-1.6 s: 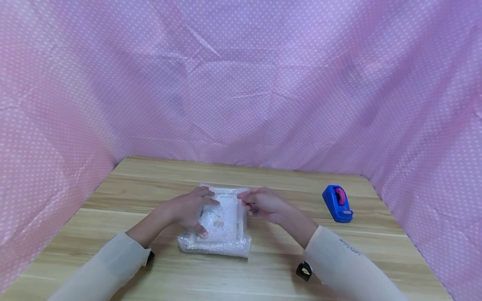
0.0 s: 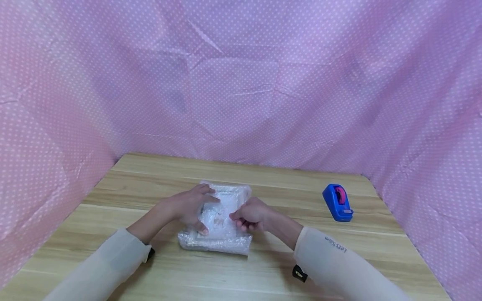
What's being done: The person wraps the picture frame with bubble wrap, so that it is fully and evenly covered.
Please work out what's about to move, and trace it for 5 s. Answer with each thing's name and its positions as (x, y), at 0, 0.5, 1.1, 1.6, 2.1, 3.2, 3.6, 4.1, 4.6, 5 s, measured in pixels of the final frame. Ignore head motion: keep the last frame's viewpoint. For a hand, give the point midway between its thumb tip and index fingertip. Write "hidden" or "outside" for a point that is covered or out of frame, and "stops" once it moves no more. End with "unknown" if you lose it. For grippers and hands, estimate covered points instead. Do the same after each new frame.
strip of clear tape: (230, 217) (241, 223) (235, 212) (228, 216) stops
right hand: (230, 223) (246, 231) (234, 214) (224, 217) (222, 219) (223, 221) (226, 226) (227, 226) (230, 225) (231, 224)

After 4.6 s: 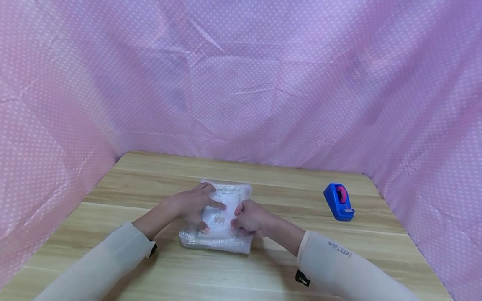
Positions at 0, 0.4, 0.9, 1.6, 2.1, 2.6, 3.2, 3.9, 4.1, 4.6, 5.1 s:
right hand: (231, 224) (232, 223) (234, 226) (235, 218) (234, 223) (229, 216) (222, 221) (225, 234) (226, 237) (229, 241) (230, 238)

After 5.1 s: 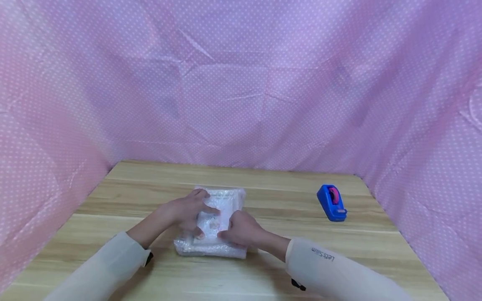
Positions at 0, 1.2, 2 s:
right hand: (223, 241) (213, 229) (215, 240)

